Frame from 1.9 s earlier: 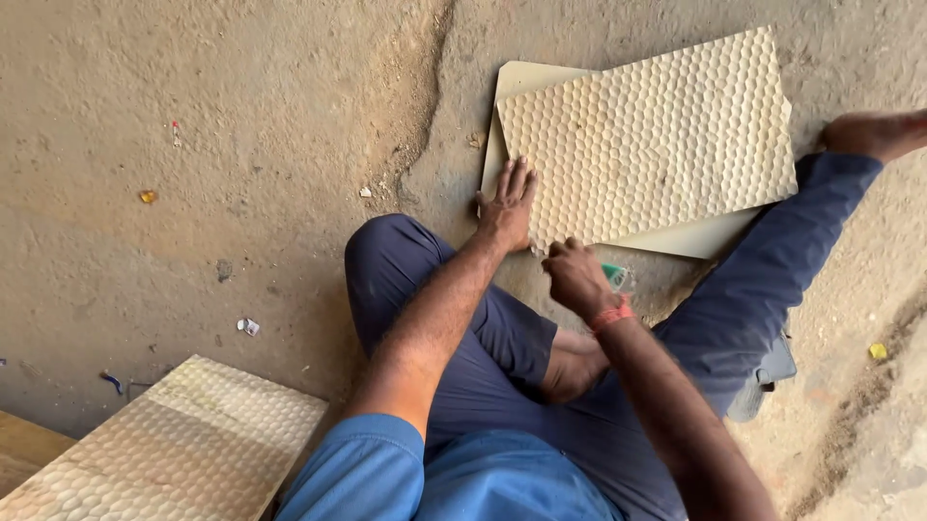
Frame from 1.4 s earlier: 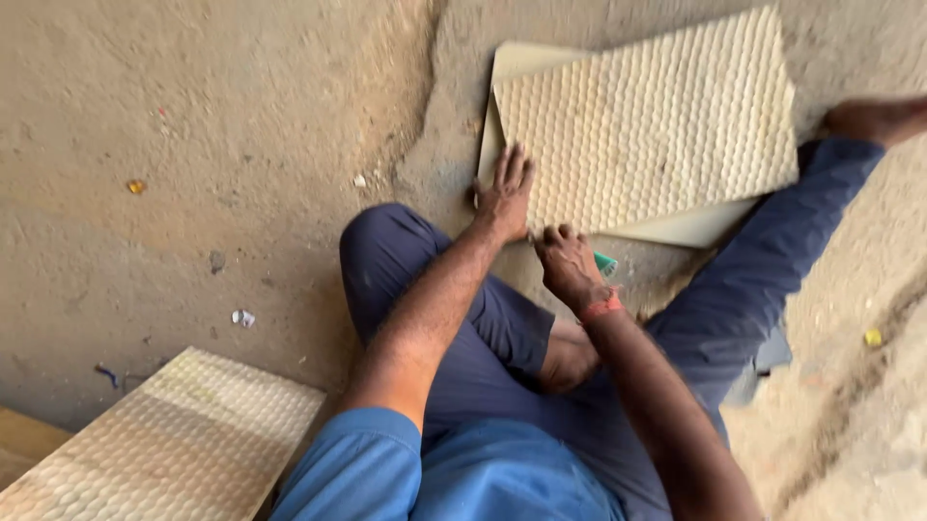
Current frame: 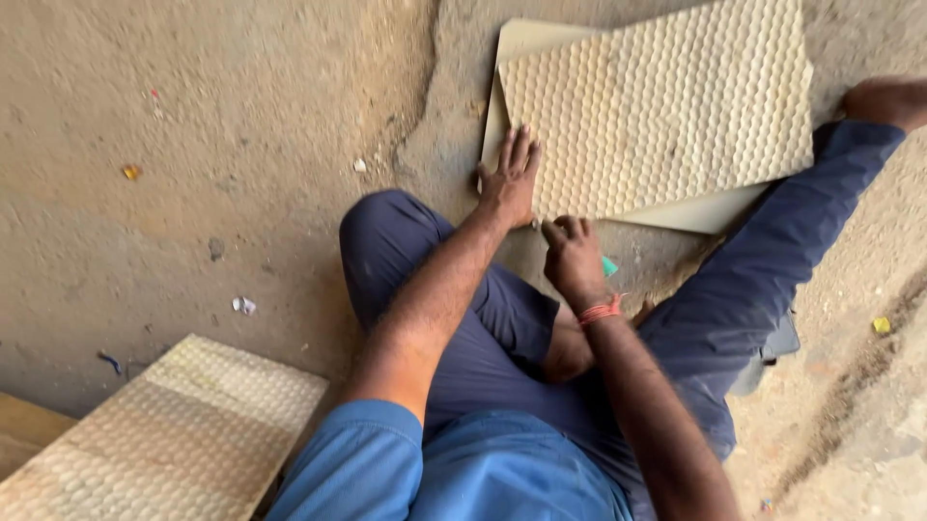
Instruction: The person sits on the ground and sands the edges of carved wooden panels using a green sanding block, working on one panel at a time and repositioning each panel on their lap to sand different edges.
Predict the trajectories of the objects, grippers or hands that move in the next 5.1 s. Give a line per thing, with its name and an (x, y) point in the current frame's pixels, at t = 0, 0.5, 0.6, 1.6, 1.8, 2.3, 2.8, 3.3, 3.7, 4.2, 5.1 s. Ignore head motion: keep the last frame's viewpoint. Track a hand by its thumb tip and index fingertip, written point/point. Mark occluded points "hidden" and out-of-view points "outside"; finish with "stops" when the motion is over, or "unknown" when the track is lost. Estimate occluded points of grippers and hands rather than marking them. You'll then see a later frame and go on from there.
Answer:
folded green sandpaper disc: (603, 263) (615, 262) (609, 266) (606, 266) (602, 263) (602, 265) (559, 253) (562, 256) (555, 253) (557, 255) (562, 268)
right hand: (557, 248)/(543, 228) (562, 260)/(547, 239) (563, 246)/(548, 226) (564, 237)/(550, 217) (556, 244)/(548, 218) (559, 233)/(551, 220) (556, 229)/(564, 224) (553, 219)/(567, 222) (553, 213)/(568, 222) (553, 215)/(568, 224) (549, 227)/(570, 234)

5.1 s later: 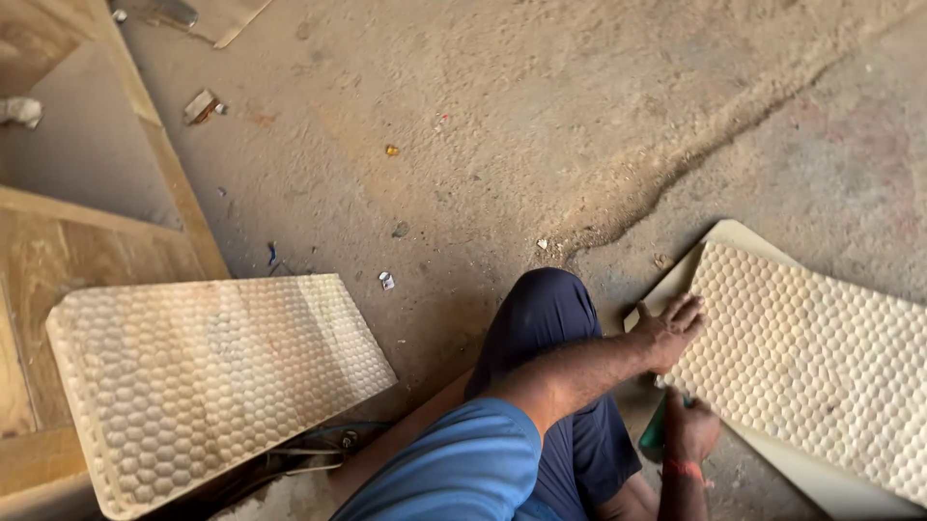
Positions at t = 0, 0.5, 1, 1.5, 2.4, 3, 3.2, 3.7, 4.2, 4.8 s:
right hand: (669, 388)/(681, 409) (668, 392)/(680, 412) (672, 392)/(683, 412) (671, 393)/(682, 413) (668, 394)/(677, 415) (683, 398)/(686, 418) (683, 387)/(687, 405) (685, 370)/(690, 388) (684, 379)/(689, 399) (681, 385)/(689, 403)

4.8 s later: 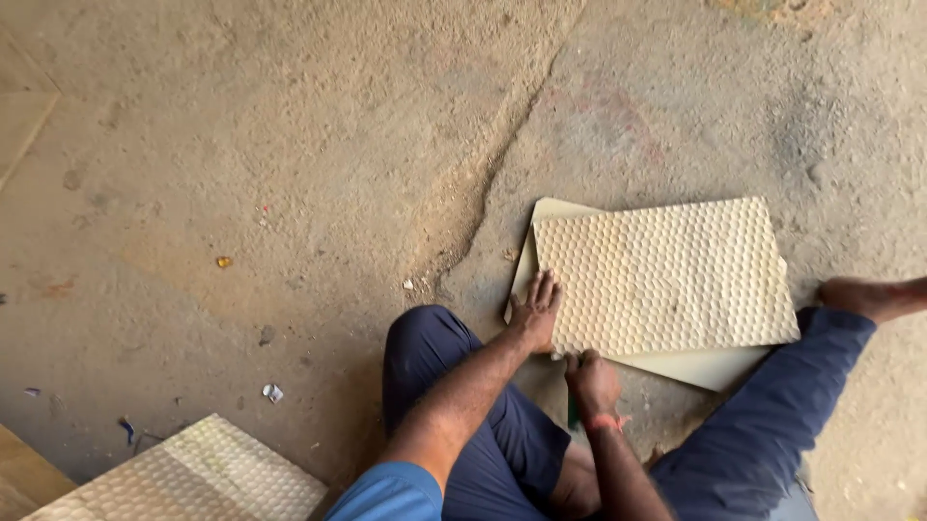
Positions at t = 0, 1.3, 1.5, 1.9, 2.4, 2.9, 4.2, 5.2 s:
folded green sandpaper disc: (572, 398) (571, 389) (566, 393) (577, 391) (575, 379) (572, 381) (575, 379) (598, 405)
right hand: (568, 353)/(582, 364) (561, 344)/(573, 353) (559, 347)/(571, 356) (564, 349)/(577, 357) (566, 339)/(577, 346) (562, 340)/(575, 345) (564, 339)/(576, 346) (601, 361)/(605, 371)

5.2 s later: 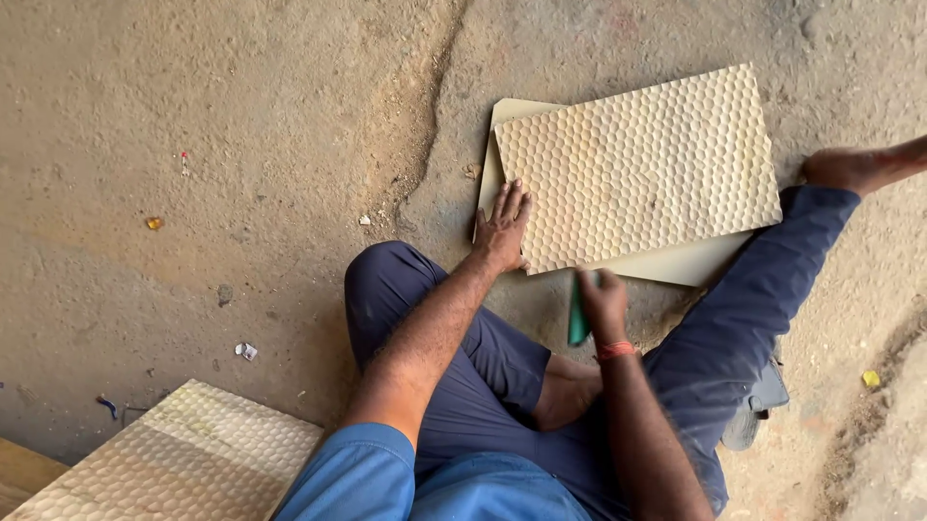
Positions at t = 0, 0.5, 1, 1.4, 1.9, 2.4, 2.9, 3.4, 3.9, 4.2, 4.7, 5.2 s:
folded green sandpaper disc: (578, 311) (585, 296) (562, 299) (557, 303) (554, 316) (559, 315) (552, 304) stops
left hand: (525, 270)/(526, 193) (527, 266)/(528, 200) (525, 268)/(527, 203) (530, 265)/(526, 204) (529, 256)/(520, 201) (525, 259)/(521, 196) (526, 265)/(520, 188) (518, 255)/(521, 190) (521, 251)/(522, 190) (516, 250)/(521, 188) (522, 253)/(522, 189) (523, 253)/(524, 189)
right hand: (578, 267)/(583, 276) (593, 257)/(580, 260) (564, 257)/(558, 268) (555, 268)/(558, 275) (547, 276)/(553, 285) (553, 276)/(564, 277) (540, 266)/(551, 267) (531, 261)/(544, 259) stops

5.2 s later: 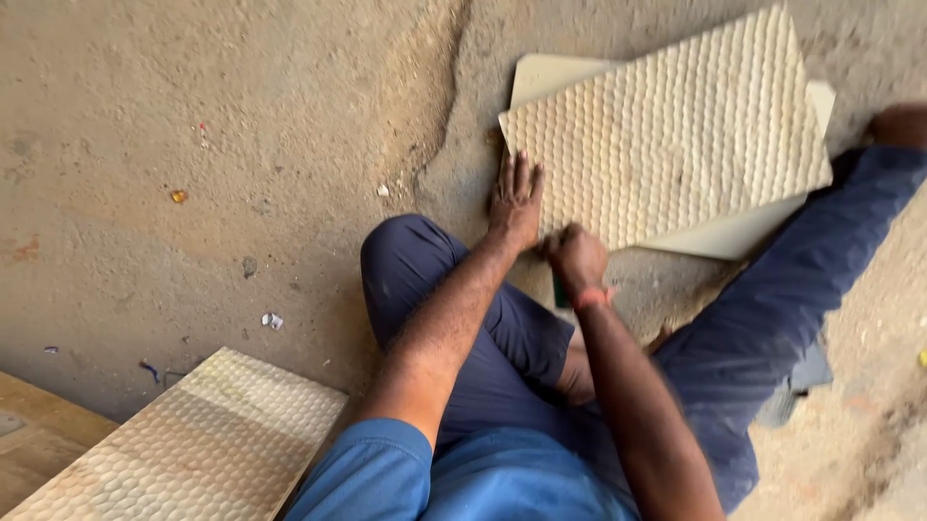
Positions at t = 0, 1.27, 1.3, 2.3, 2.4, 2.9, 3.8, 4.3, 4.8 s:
honeycomb-carved wooden panel: (666, 140) (666, 140) (666, 140) (666, 140) (666, 140) (666, 140) (678, 152) stops
folded green sandpaper disc: (559, 282) (567, 272) (566, 273) (561, 275) (559, 273) (559, 276) (598, 295) stops
left hand: (537, 230)/(537, 161) (529, 230)/(539, 166) (531, 229)/(539, 165) (542, 226)/(539, 164) (540, 225)/(539, 164) (533, 225)/(538, 165) (529, 275)/(549, 233) (536, 274)/(555, 234) (539, 273)/(550, 235)
right hand: (550, 236)/(562, 240) (555, 230)/(571, 234) (553, 230)/(569, 233) (548, 228)/(562, 230) (548, 226)/(563, 228) (550, 225)/(565, 230) (584, 255)/(601, 229) (580, 256)/(595, 224) (577, 256)/(593, 224)

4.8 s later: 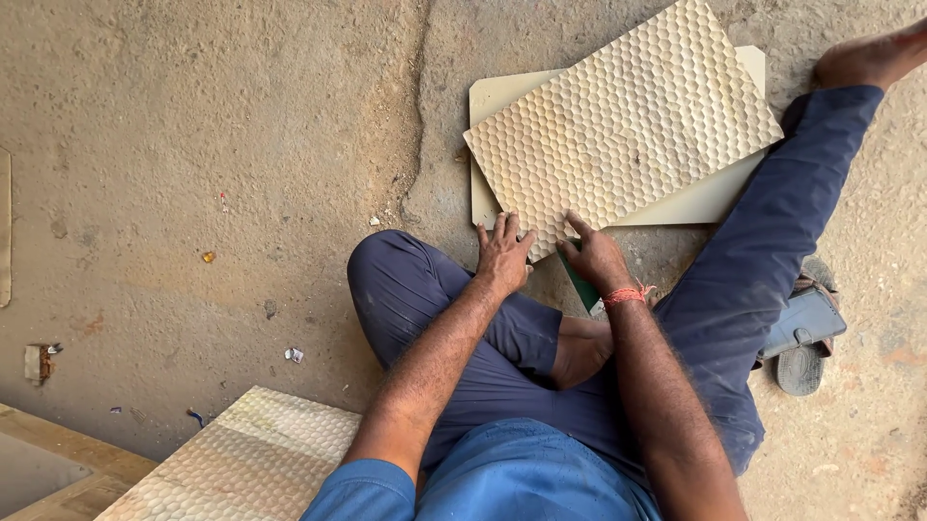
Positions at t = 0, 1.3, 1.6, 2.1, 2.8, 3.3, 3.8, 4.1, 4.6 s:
folded green sandpaper disc: (582, 281) (567, 265) (565, 262) (584, 242) (559, 245) (572, 283) (580, 274) (583, 267) (594, 270)
left hand: (528, 267)/(532, 231) (553, 233)/(553, 231) (553, 233)/(560, 238) (556, 238)/(548, 234) (557, 242)/(542, 227) (554, 254)/(550, 248) (522, 232)/(520, 237) (514, 225)/(509, 236) (525, 230)/(505, 235)
right hand: (558, 244)/(569, 213) (563, 249)/(561, 221) (568, 249)/(574, 214) (568, 255)/(584, 231) (552, 257)/(571, 230) (555, 266)/(557, 257) (574, 247)/(572, 245) (576, 243)/(581, 237) (582, 250)/(585, 241)

